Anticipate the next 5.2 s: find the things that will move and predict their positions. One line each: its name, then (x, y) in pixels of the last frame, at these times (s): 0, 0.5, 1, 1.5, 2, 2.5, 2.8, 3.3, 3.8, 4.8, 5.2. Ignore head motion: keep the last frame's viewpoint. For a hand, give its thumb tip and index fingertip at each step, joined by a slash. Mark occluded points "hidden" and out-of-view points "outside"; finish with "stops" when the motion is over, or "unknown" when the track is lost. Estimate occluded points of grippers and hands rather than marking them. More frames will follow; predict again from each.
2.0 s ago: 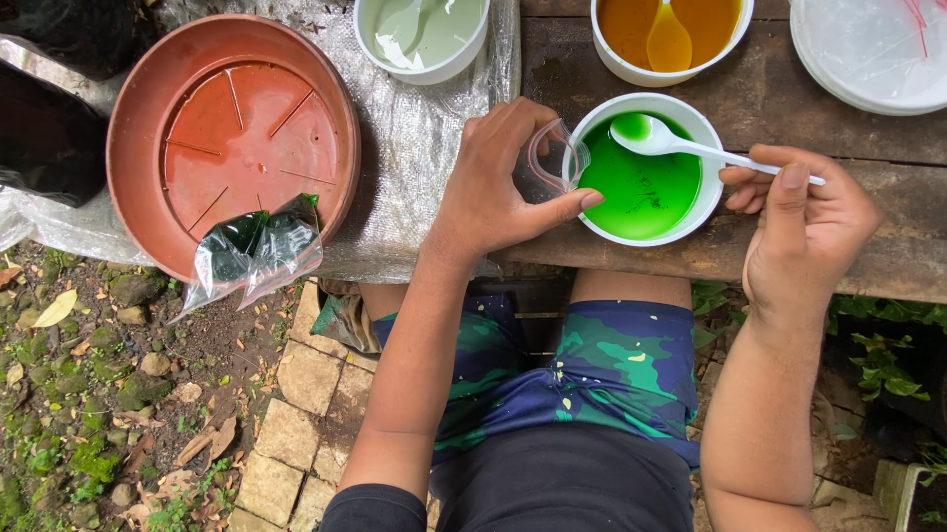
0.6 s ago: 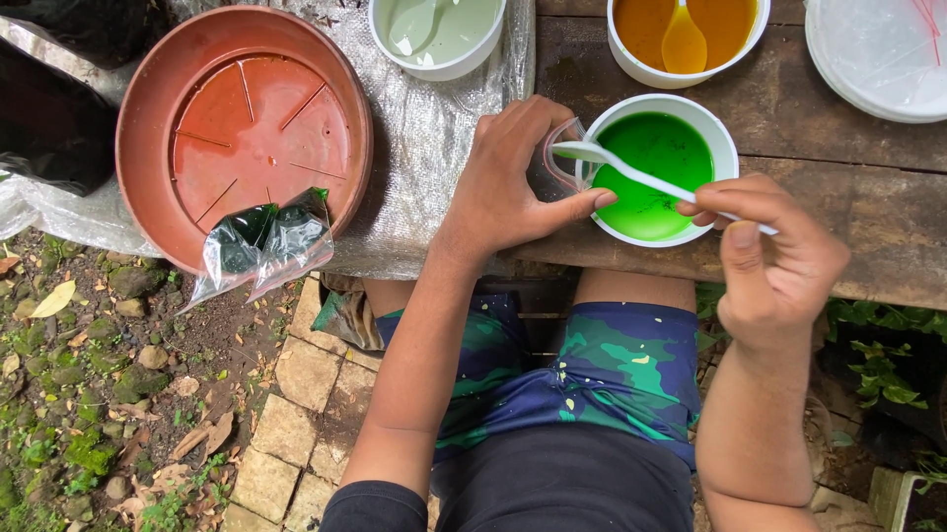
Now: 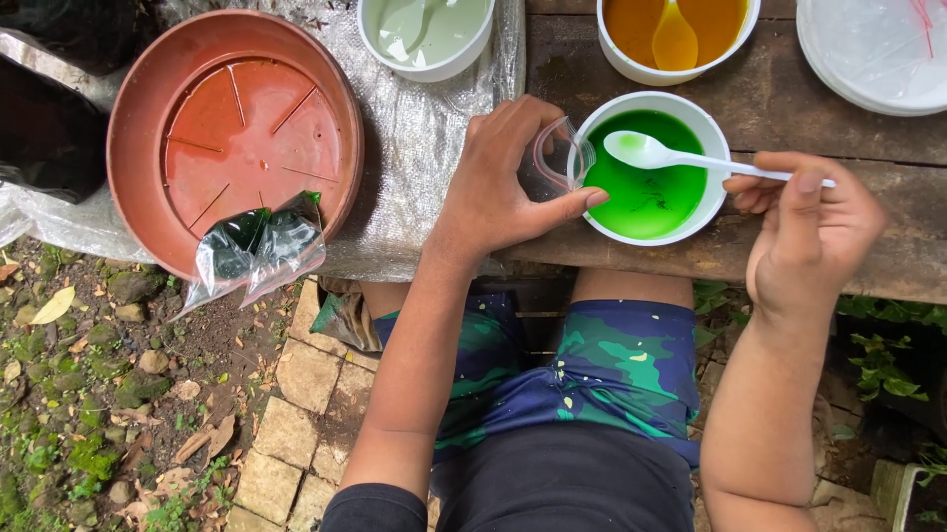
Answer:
white plastic spoon: (695, 160) (699, 150) (701, 149) (676, 162) (637, 172) (712, 153) (702, 150) (701, 148) (706, 147) (637, 173) (717, 150)
right hand: (803, 163)/(758, 160) (791, 162)/(756, 156) (799, 165)/(764, 157) (788, 197)/(751, 178) (732, 207)/(700, 188) (824, 156)/(779, 154) (803, 155)/(763, 151) (799, 155)/(762, 151) (807, 158)/(765, 152) (737, 214)/(700, 192) (838, 151)/(786, 152)

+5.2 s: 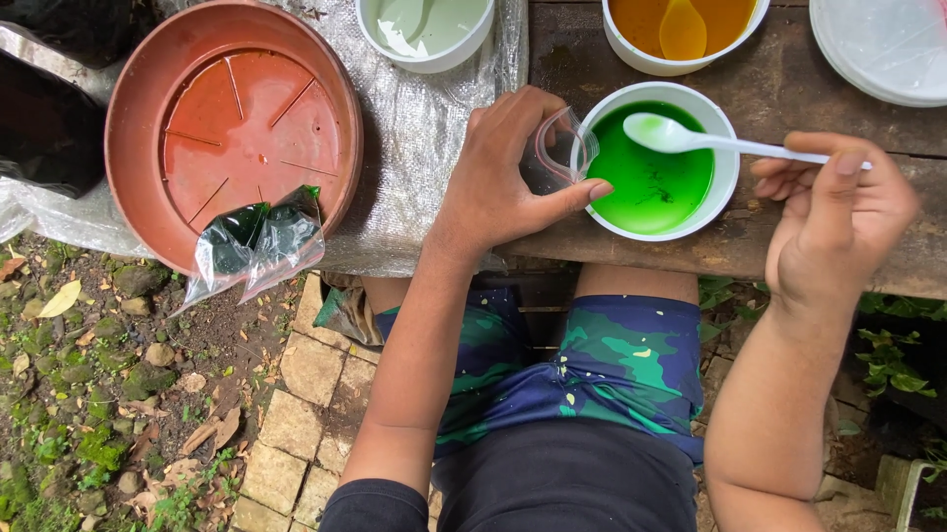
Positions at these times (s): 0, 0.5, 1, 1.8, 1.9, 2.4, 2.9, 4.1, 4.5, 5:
white plastic spoon: (722, 143) (703, 144) (704, 141) (688, 156) (680, 162) (655, 159) (704, 146) (711, 144) (666, 158) (674, 149)
right hand: (847, 144)/(793, 145) (804, 148)/(764, 144) (804, 147)/(763, 142) (807, 188)/(764, 168) (798, 198)/(759, 172) (762, 195)/(728, 176) (809, 149)/(765, 147) (825, 169)/(782, 151) (776, 196)/(739, 175) (785, 191)/(749, 167)

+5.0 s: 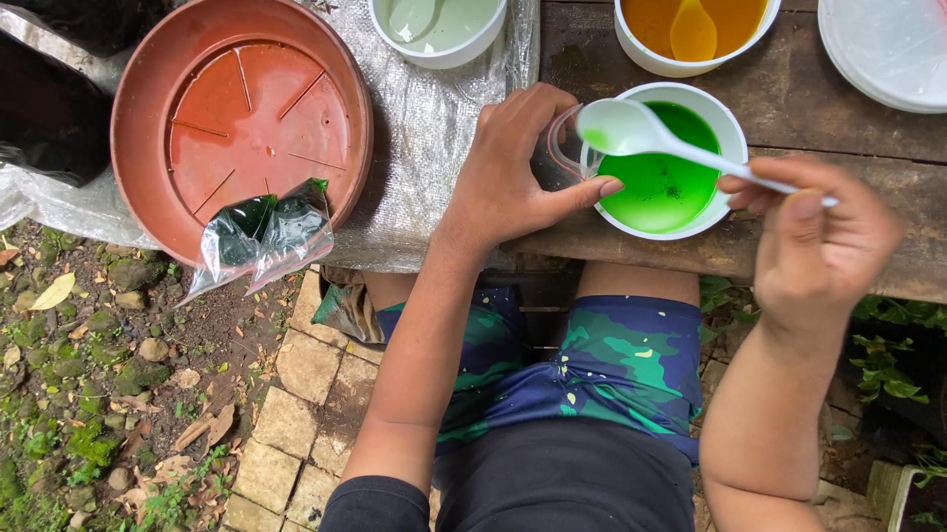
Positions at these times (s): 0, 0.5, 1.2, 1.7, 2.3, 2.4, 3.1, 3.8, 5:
white plastic spoon: (684, 149) (711, 157) (711, 142) (723, 141) (642, 170) (654, 161) (708, 148) (709, 144) (643, 165)
right hand: (794, 192)/(757, 169) (826, 152)/(776, 154) (813, 149)/(773, 146) (835, 161)/(789, 150) (735, 210)/(696, 186) (753, 204)/(717, 181) (813, 154)/(771, 151) (808, 148)/(768, 146) (750, 199)/(709, 180)

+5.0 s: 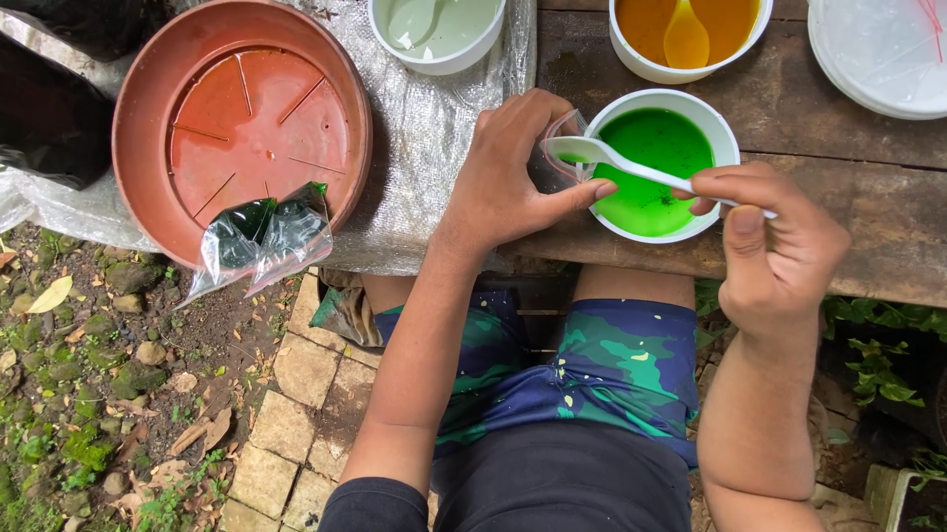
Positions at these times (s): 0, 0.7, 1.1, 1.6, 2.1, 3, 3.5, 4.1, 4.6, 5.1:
white plastic spoon: (636, 170) (716, 153) (710, 150) (711, 145) (715, 150) (702, 141) stops
right hand: (739, 202)/(700, 184) (827, 152)/(780, 156) (815, 150)/(769, 154) (814, 150)/(771, 151) (838, 171)/(785, 162) (827, 172)/(779, 157) (827, 146)/(774, 151) (816, 143)/(765, 149) stops

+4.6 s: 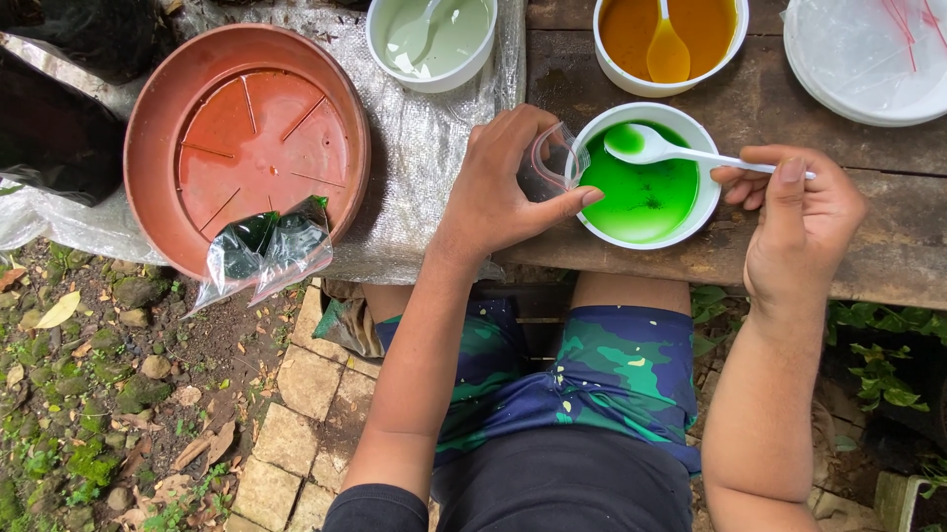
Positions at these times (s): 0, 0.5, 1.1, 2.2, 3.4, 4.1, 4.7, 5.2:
white plastic spoon: (688, 154) (689, 153) (705, 150) (703, 141) (684, 155) (651, 166) (724, 149) (693, 158)
right hand: (787, 150)/(746, 157) (790, 152)/(750, 158) (822, 163)/(775, 159) (821, 150)/(775, 147) (781, 154)/(743, 157) (761, 192)/(721, 178) (849, 157)/(795, 155) (791, 156)/(748, 154)

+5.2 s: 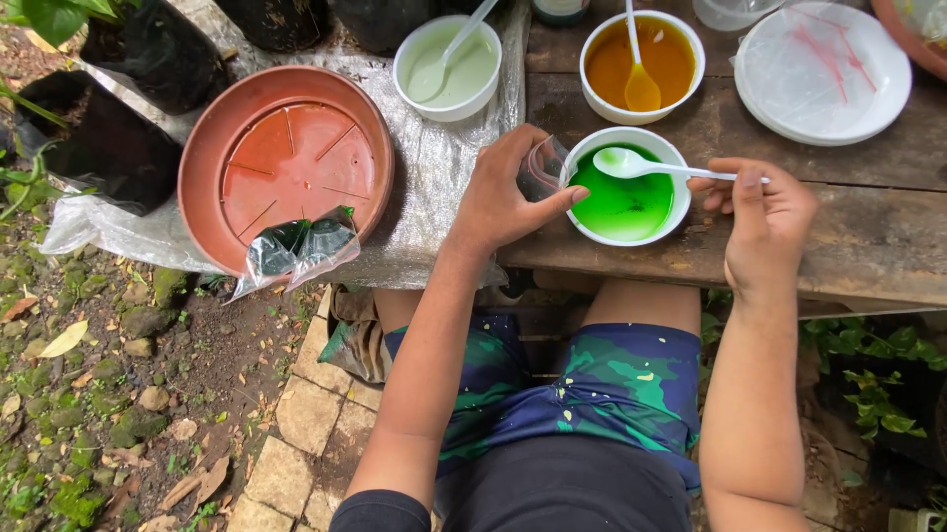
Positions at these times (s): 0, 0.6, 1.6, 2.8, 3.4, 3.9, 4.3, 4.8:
white plastic spoon: (666, 168) (664, 167) (659, 160) (654, 189) (654, 177) (658, 173) (663, 171) (638, 171)
right hand: (743, 162)/(711, 166) (742, 159)/(709, 164) (748, 164)/(713, 163) (734, 171)/(700, 180) (725, 168)/(698, 177) (732, 166)/(704, 174) (746, 166)/(712, 173) (725, 178)/(696, 178)

